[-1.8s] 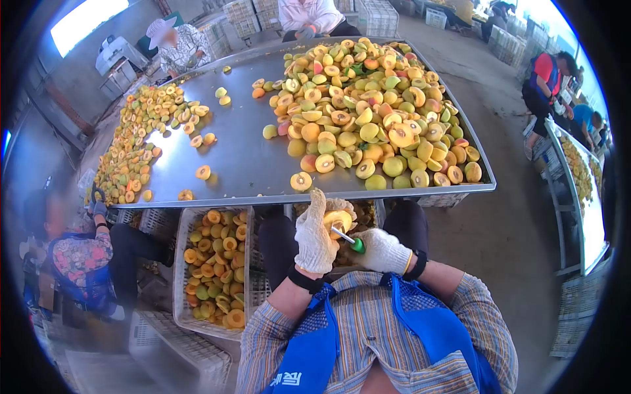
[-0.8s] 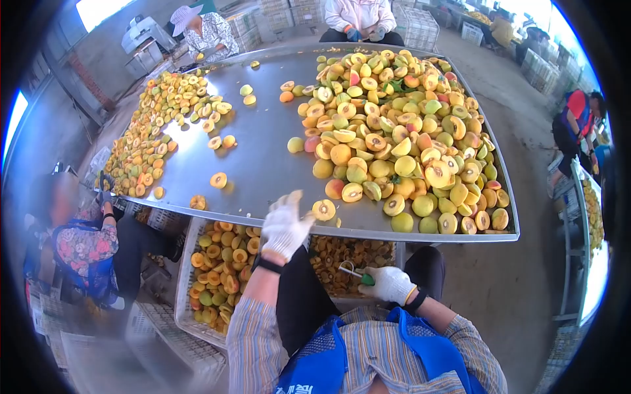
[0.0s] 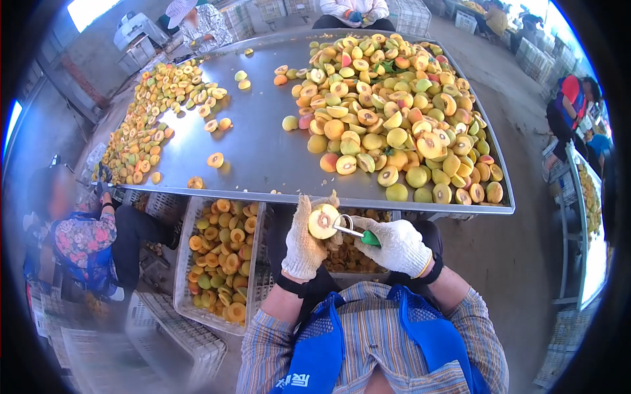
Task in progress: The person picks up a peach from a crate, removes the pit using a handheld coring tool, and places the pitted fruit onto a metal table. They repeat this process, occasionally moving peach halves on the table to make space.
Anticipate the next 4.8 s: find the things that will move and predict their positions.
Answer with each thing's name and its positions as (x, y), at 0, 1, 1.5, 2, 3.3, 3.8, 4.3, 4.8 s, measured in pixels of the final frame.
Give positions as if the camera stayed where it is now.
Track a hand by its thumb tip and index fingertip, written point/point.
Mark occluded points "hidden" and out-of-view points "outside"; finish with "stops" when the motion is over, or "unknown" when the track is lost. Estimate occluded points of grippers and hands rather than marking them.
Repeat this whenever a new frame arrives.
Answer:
green-handled coring tool: (361, 235) (365, 255) (365, 260) (358, 259) (369, 243) (369, 249) (365, 229) (362, 246)
pale yellow peach half: (323, 222) (345, 246) (353, 250) (348, 239) hidden hidden hidden hidden
red-blushed peach half: (329, 163) (329, 163) (329, 163) (329, 163) (329, 163) (334, 179) (342, 205) (350, 230)
left hand: (303, 200)/(331, 197) (334, 215)/(358, 228) (353, 222)/(366, 237) (317, 206)/(353, 220) (251, 211)/(234, 212) (334, 172)/(332, 158) (323, 200)/(342, 186) (322, 206)/(354, 211)
right hand: (359, 245)/(356, 219) (369, 263)/(367, 256) (363, 268)/(364, 261) (347, 276)/(352, 276) (371, 254)/(375, 250) (369, 258)/(372, 252) (361, 240)/(361, 214) (364, 252)/(363, 243)

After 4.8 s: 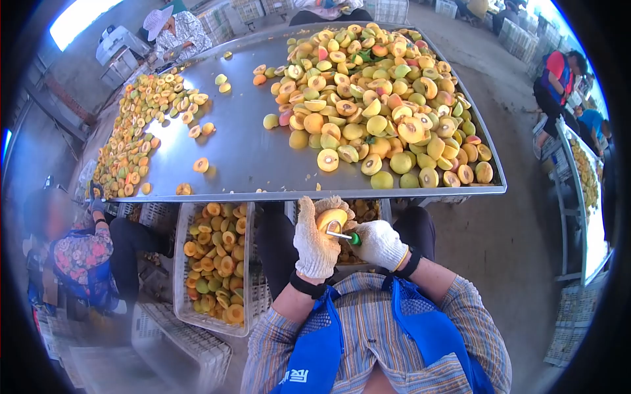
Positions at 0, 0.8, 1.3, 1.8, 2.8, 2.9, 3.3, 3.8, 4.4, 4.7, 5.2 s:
green-handled coring tool: (349, 237) (351, 237) (356, 244) (384, 187) (375, 210) (373, 213) (358, 233) (366, 237) (362, 238) (363, 241) (349, 242)
red-blushed peach half: (331, 222) (257, 223) hidden hidden hidden hidden hidden hidden hidden hidden hidden
yellow peach half: (328, 160) (328, 160) (331, 155) (341, 194) (348, 215) (347, 217) (338, 218) (341, 216) (346, 224) (353, 227) (358, 227)
left hand: (301, 200)/(335, 202) (228, 209)/(252, 209) (336, 159)/(323, 144) (346, 203)/(342, 177) (330, 200)/(338, 188) (331, 203)/(343, 195) (308, 199)/(329, 191) (316, 200)/(337, 193) (324, 200)/(348, 202) (339, 201)/(353, 206) (337, 194)/(352, 207)
right hand: (351, 243)/(350, 234) (351, 252)/(356, 246) (359, 250)/(356, 236) (369, 196)/(361, 195) (372, 228)/(374, 215) (372, 230)/(372, 212) (361, 245)/(360, 211) (363, 247)/(365, 223) (362, 248)/(365, 239) (367, 247)/(369, 244) (357, 258)/(355, 255)

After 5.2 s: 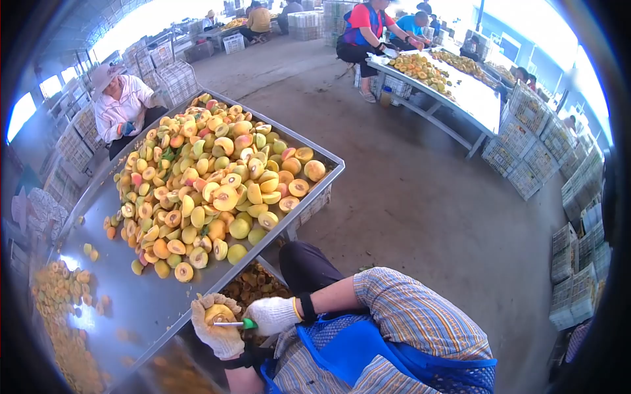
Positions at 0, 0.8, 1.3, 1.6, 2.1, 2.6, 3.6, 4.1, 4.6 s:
green-handled coring tool: (242, 323) (246, 328) (249, 315) (253, 306) (256, 312) (239, 292) (251, 311) (255, 321) (250, 321)
yellow peach half: (219, 317) (228, 322) (186, 354) hidden hidden hidden hidden hidden hidden
yellow peach half: (183, 272) (183, 272) (183, 272) (183, 272) (201, 254) (188, 281) (222, 310) (226, 313) (202, 317)
left hand: (190, 305)/(209, 304) (199, 310)/(220, 314) (163, 345)/(174, 341) (166, 312)/(152, 308) (204, 258)/(192, 249) (170, 279)/(182, 272) (187, 307)/(210, 297) (196, 299)/(216, 298) (175, 310)/(189, 306)
right hand: (257, 329)/(256, 327) (263, 348)/(261, 347) (260, 323)/(259, 316) (259, 310)/(259, 302) (262, 317)/(264, 310) (242, 303)/(232, 286) (252, 323)/(257, 317) (262, 342)/(256, 339) (261, 339)/(258, 338)

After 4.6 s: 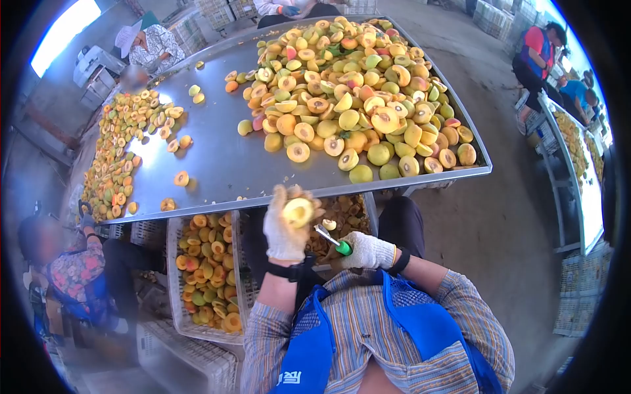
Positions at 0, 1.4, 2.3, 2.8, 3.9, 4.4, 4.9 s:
green-handled coring tool: (338, 244) (353, 230) (349, 237) (344, 257) (362, 243) (353, 227) (350, 236)
green-yellow peach half: (361, 174) (297, 182) (334, 220) (340, 232) hidden hidden hidden
green-yellow peach half: (379, 154) (379, 154) (379, 154) (379, 154) (351, 168) (324, 210) (329, 223)
left hand: (276, 189)/(295, 194) (275, 168)/(301, 164) (314, 201)/(335, 200) (316, 196)/(343, 220) (350, 173)/(353, 159) (301, 200)/(325, 187) (303, 207)/(330, 200)
right hand: (335, 267)/(330, 263) (352, 242)/(354, 233) (348, 245)/(347, 237) (340, 290)/(330, 284) (366, 254)/(360, 239) (351, 240)/(346, 217) (348, 248)/(346, 232)

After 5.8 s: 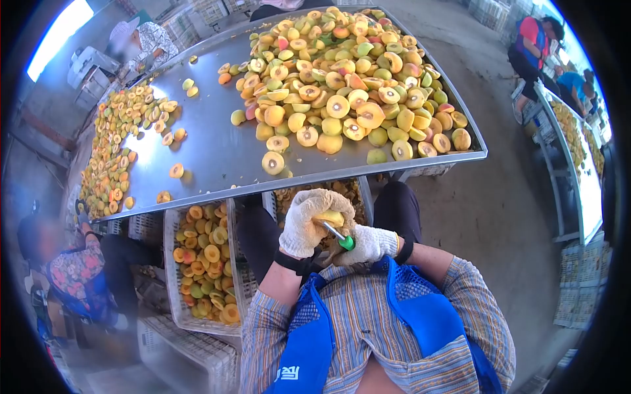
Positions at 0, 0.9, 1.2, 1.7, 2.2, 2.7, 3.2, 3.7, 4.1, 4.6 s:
green-handled coring tool: (342, 238) (342, 236) (356, 241) (352, 206) (339, 219) (344, 231) (337, 233) (333, 229) (332, 230) (331, 237)
green-yellow peach half: (377, 157) (377, 157) (379, 160) (313, 171) (317, 209) (324, 219) (319, 215) stops
left hand: (325, 195)/(339, 203) (336, 160)/(331, 146) (383, 155)/(373, 144) (290, 160)/(311, 154) (290, 189)/(320, 187) (307, 191)/(333, 204) (300, 183)/(323, 191) (291, 174)/(325, 199) (297, 176)/(325, 193) (290, 177)/(322, 199)
right hand: (335, 262)/(326, 258) (349, 241)/(351, 237) (356, 245)/(355, 239) (350, 218)/(344, 198) (339, 229)/(339, 212) (351, 238)/(344, 230) (338, 245)/(340, 241) (334, 236)/(337, 235) (331, 238)/(334, 237) (327, 256)/(336, 253)

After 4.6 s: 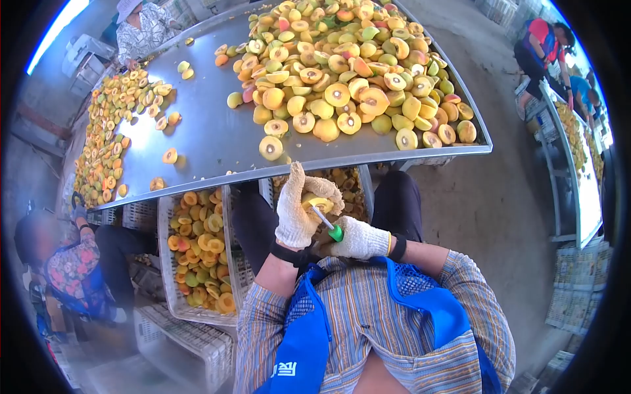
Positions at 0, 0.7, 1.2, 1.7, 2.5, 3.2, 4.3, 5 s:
green-handled coring tool: (331, 228) (337, 209) (340, 220) (343, 216) (336, 202) (340, 205) (340, 221) (339, 210)
large orange peach half: (326, 130) (326, 130) (309, 140) (293, 150) (310, 185) (323, 192) (324, 198) (290, 186)
left hand: (290, 166)/(324, 190) (204, 194)/(214, 196) (345, 138)/(339, 125) (302, 156)/(286, 134) (284, 184)/(306, 163) (297, 177)/(319, 172) (306, 175)/(333, 175) (273, 166)/(291, 165)
right hand: (326, 248)/(335, 245) (342, 220)/(345, 212) (344, 228)/(348, 223) (347, 229)/(352, 220) (332, 214)/(333, 194) (339, 212)/(340, 206) (328, 245)/(332, 242) (336, 237)/(331, 231)

